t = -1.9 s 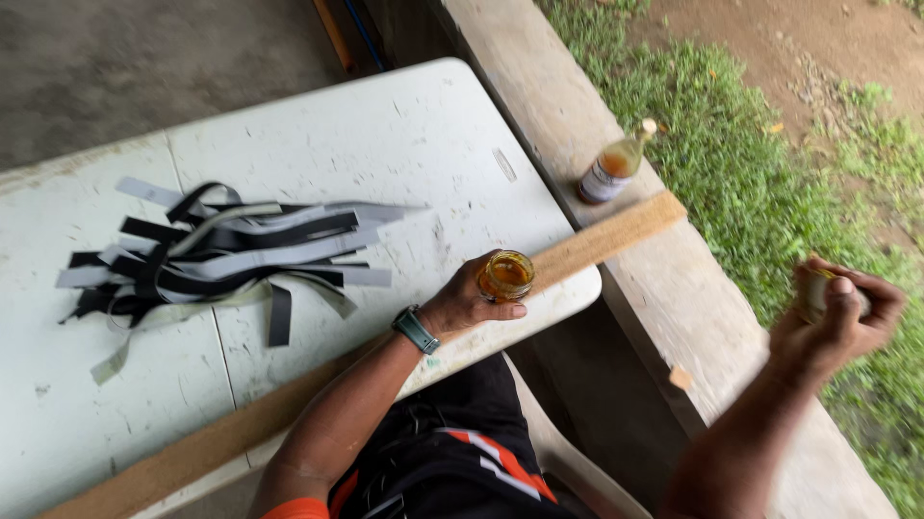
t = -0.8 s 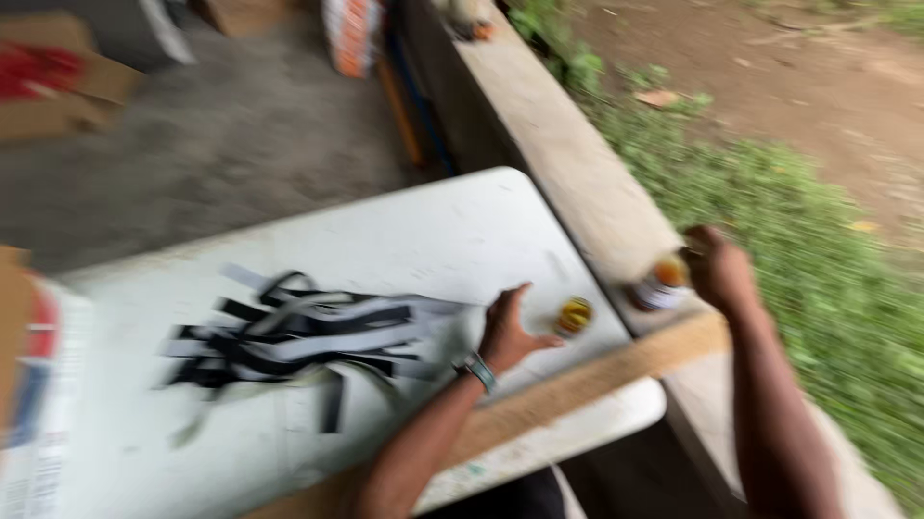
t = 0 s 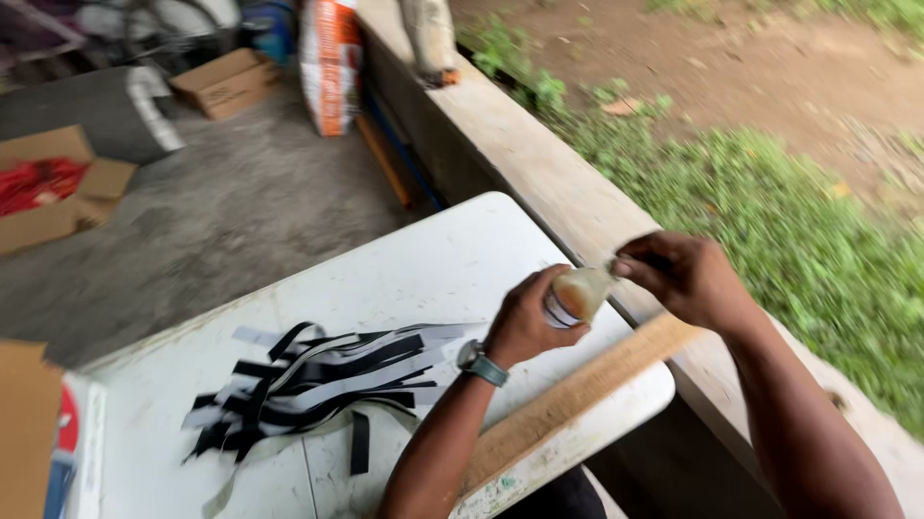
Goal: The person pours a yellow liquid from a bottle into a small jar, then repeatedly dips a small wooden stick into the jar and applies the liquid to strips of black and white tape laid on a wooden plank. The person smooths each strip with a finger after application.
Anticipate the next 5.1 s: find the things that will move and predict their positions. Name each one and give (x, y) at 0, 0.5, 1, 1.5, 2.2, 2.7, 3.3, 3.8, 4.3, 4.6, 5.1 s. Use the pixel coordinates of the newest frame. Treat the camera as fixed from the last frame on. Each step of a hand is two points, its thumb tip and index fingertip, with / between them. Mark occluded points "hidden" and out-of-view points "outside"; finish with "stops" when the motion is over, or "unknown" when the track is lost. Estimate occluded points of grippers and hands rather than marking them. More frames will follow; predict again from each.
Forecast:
labeled glass bottle: (576, 296) (542, 289) (551, 285) (539, 261) (552, 249) (553, 257) (563, 244) (561, 241) (562, 237) (561, 235) (563, 230)
small cream bottle stopper: (619, 267) (888, 208) outside (758, 354) (754, 361) (745, 358) (701, 298) (689, 286) (694, 290) (702, 289) (710, 290)
left hand: (587, 335)/(568, 279) (536, 325)/(531, 264) (525, 281)/(553, 262) (540, 257)/(553, 247) (541, 245)/(559, 229) (549, 248)/(569, 230) (557, 246)/(584, 222) (554, 245)/(580, 220) (546, 247)/(582, 215) (547, 241)/(581, 213) (557, 231)/(587, 208)
right hand: (624, 269)/(624, 259) (895, 221)/(883, 218) outside (771, 366)/(779, 345) (765, 373)/(769, 359) (756, 362)/(759, 350) (712, 310)/(718, 290) (699, 299)/(707, 280) (702, 302)/(711, 284) (709, 302)/(720, 286) (716, 303)/(728, 288)

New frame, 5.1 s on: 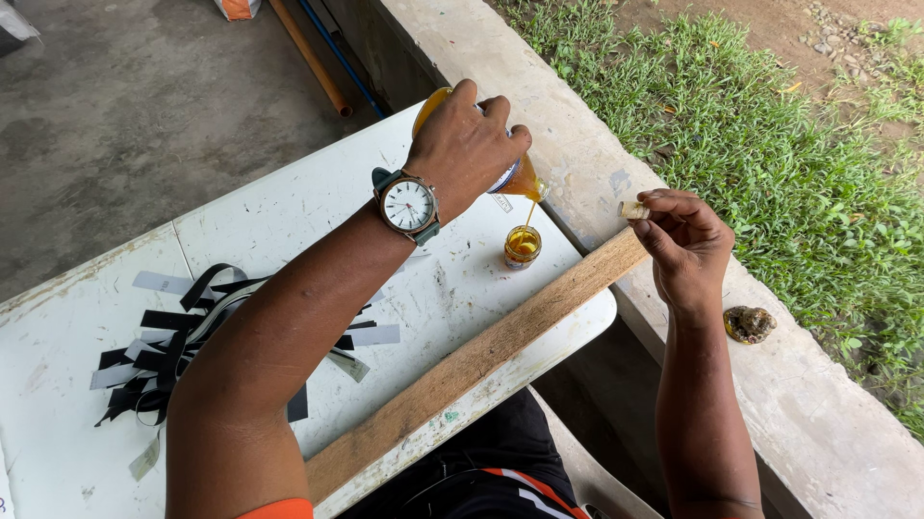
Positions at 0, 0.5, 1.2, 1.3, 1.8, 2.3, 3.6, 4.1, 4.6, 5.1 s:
labeled glass bottle: (487, 153) (488, 153) (491, 159) (491, 159) (490, 167) (496, 171) (488, 159) (488, 157) stops
small cream bottle stopper: (635, 211) (633, 276) (633, 230) (632, 227) (664, 274) (730, 268) (626, 230) stops
left hand: (481, 155)/(511, 127) (485, 155)/(510, 131) (491, 166)/(508, 144) (490, 167)/(508, 143) (490, 169)/(503, 153) (497, 172)/(512, 156) (489, 169)/(501, 149) stops
right hand: (640, 224)/(653, 207) (643, 287)/(648, 273) (645, 243)/(652, 227) (643, 241)/(652, 224) (671, 288)/(681, 270) (735, 275)/(752, 258) (631, 244)/(642, 220) stops

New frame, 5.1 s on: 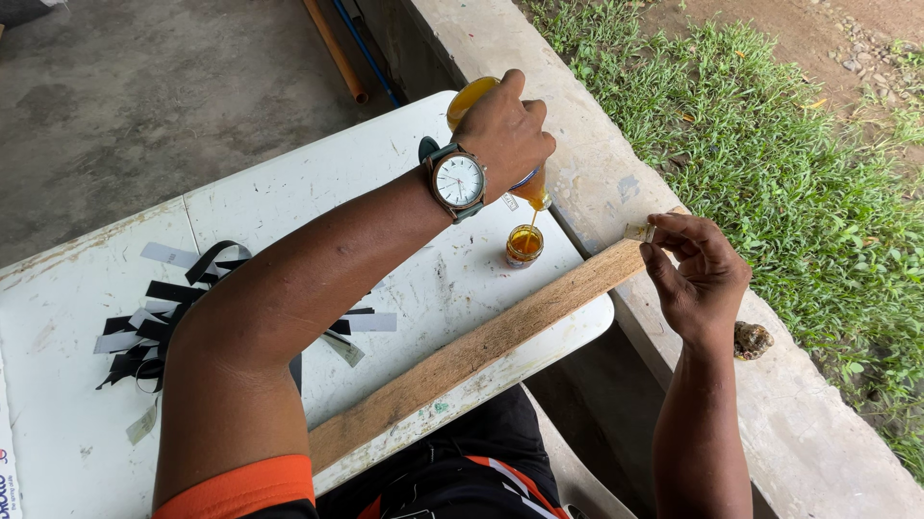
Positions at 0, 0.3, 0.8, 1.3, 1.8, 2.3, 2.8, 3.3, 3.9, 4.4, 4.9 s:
labeled glass bottle: (508, 147) (507, 149) (505, 151) (500, 154) (496, 163) (477, 190) (473, 185) (469, 186) (507, 141) (593, 133) (603, 134)
small cream bottle stopper: (638, 232) (641, 234) (643, 236) (636, 238) (628, 234) (572, 211) (527, 186) (523, 185) (559, 98) (616, 88) (627, 85)
left hand: (512, 162)/(521, 145) (515, 161)/(521, 144) (512, 161)/(520, 147) (499, 168)/(513, 150) (500, 166)/(514, 152) (459, 217)/(490, 165) (470, 229)/(486, 163) (474, 223)/(488, 160) (543, 196)/(521, 108) (468, 396)/(469, 310) (450, 394)/(462, 330)
right hand: (645, 246)/(659, 221) (646, 248)/(660, 223) (648, 249)/(662, 226) (643, 252)/(656, 225) (637, 249)/(643, 229) (583, 224)/(585, 203) (551, 209)/(554, 193) (550, 203)/(554, 192) (540, 152)/(547, 114) (598, 129)/(620, 112) (605, 125)/(641, 102)

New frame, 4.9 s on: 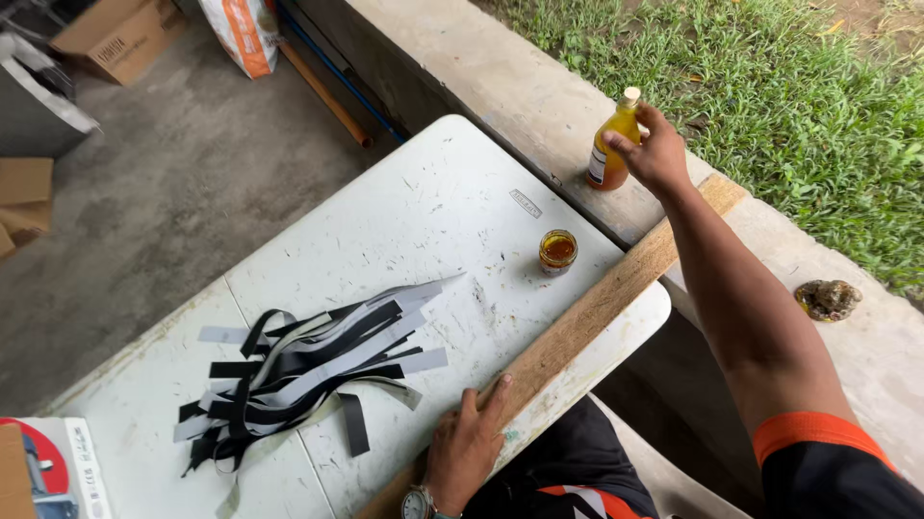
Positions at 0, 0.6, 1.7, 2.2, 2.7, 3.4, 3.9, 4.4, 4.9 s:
labeled glass bottle: (614, 147) (565, 159) stops
small cream bottle stopper: (631, 95) (541, 135) stops
pile of black and gray strips: (310, 371) (272, 389) (348, 356) (356, 357) (399, 274) (390, 271) stops
light gray tape strip: hidden hidden hidden hidden (449, 303) (488, 341) (496, 337) (399, 266) (386, 271)
left hand: (504, 441)/(504, 372) (336, 379)/(307, 322) (400, 284)/(384, 277) (431, 369)/(410, 289) (434, 302)/(398, 245) (435, 401)/(439, 370) (400, 401)/(397, 394) (355, 336)/(345, 330) (354, 329)/(343, 332)
right hand: (609, 131)/(643, 100) (535, 328)/(534, 304) (455, 359)/(448, 343) (458, 321)/(460, 309) (485, 315)/(487, 305) (580, 272)/(574, 266) (602, 276)/(602, 260) (468, 198)/(465, 194) (438, 189)/(443, 182)

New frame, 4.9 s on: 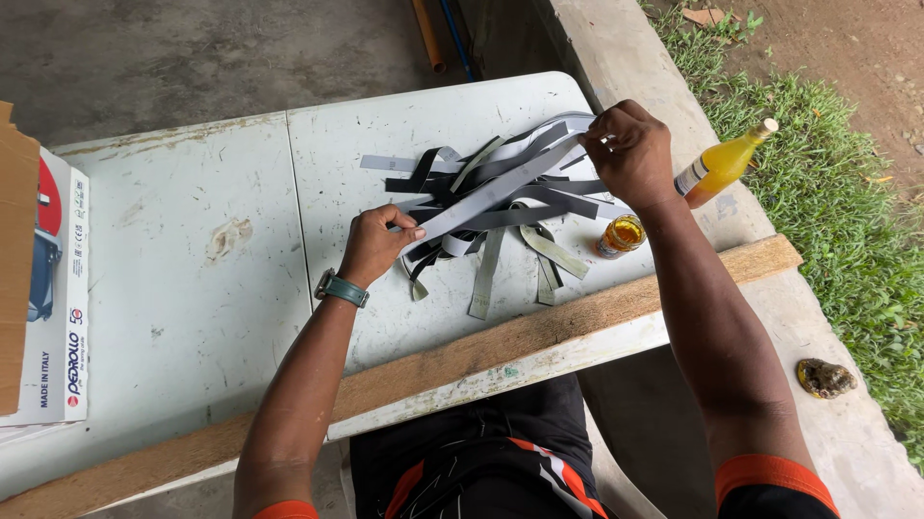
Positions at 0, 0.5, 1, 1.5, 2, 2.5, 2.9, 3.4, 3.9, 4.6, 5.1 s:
light gray tape strip: (491, 192) (566, 216) (573, 315) (563, 319) (566, 323) (564, 319) (561, 317) (563, 316) (556, 313) (543, 324) (540, 324)
left hand: (424, 232)/(412, 231) (562, 247)/(572, 193) (476, 348)/(470, 341) (474, 355)/(467, 348) (468, 356)/(461, 348) (451, 353)/(449, 351) (448, 354)/(445, 352) (449, 351)/(446, 349) (443, 351)/(439, 348) (438, 356)/(436, 354) (436, 360)/(434, 361)
right hand: (585, 141)/(594, 137) (612, 208)/(636, 184) (696, 275)/(715, 264) (674, 264)/(638, 232) (661, 251)/(620, 236) (722, 323)/(739, 247) (674, 341)/(687, 280) (595, 382)/(604, 302) (493, 428)/(476, 349) (603, 310)/(597, 282) (638, 246)/(610, 240)

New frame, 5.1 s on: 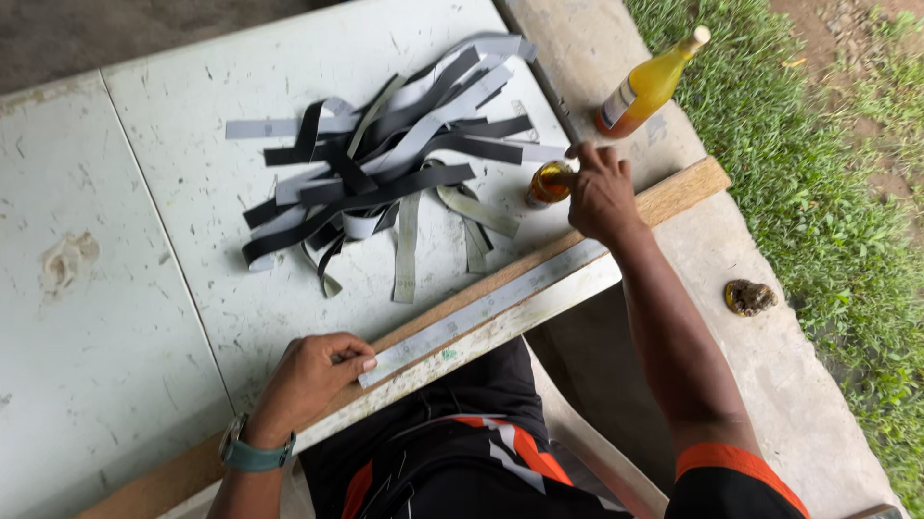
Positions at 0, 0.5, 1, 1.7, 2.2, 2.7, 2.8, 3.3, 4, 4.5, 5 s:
light gray tape strip: (484, 308) (495, 302) (498, 300) (496, 294) (499, 294) (495, 291) (496, 291) (498, 288) (489, 296) (498, 276) (493, 282)
left hand: (372, 363)/(371, 362) (372, 363)/(368, 348) (366, 363)/(365, 351) (369, 357)/(358, 353) (353, 354)/(343, 352) (371, 368)/(343, 361) (373, 369)/(346, 355) (373, 371)/(366, 360) (368, 369)/(360, 344) (378, 367)/(371, 352) (360, 354)/(357, 348)
right hand: (582, 193)/(551, 188) (643, 236)/(636, 207) (629, 290)/(626, 223) (540, 353)/(523, 266) (456, 409)/(421, 320) (439, 414)/(404, 335) (444, 402)/(427, 322) (494, 347)/(473, 296) (606, 187)/(570, 166) (616, 194)/(579, 176) (619, 279)/(614, 218)

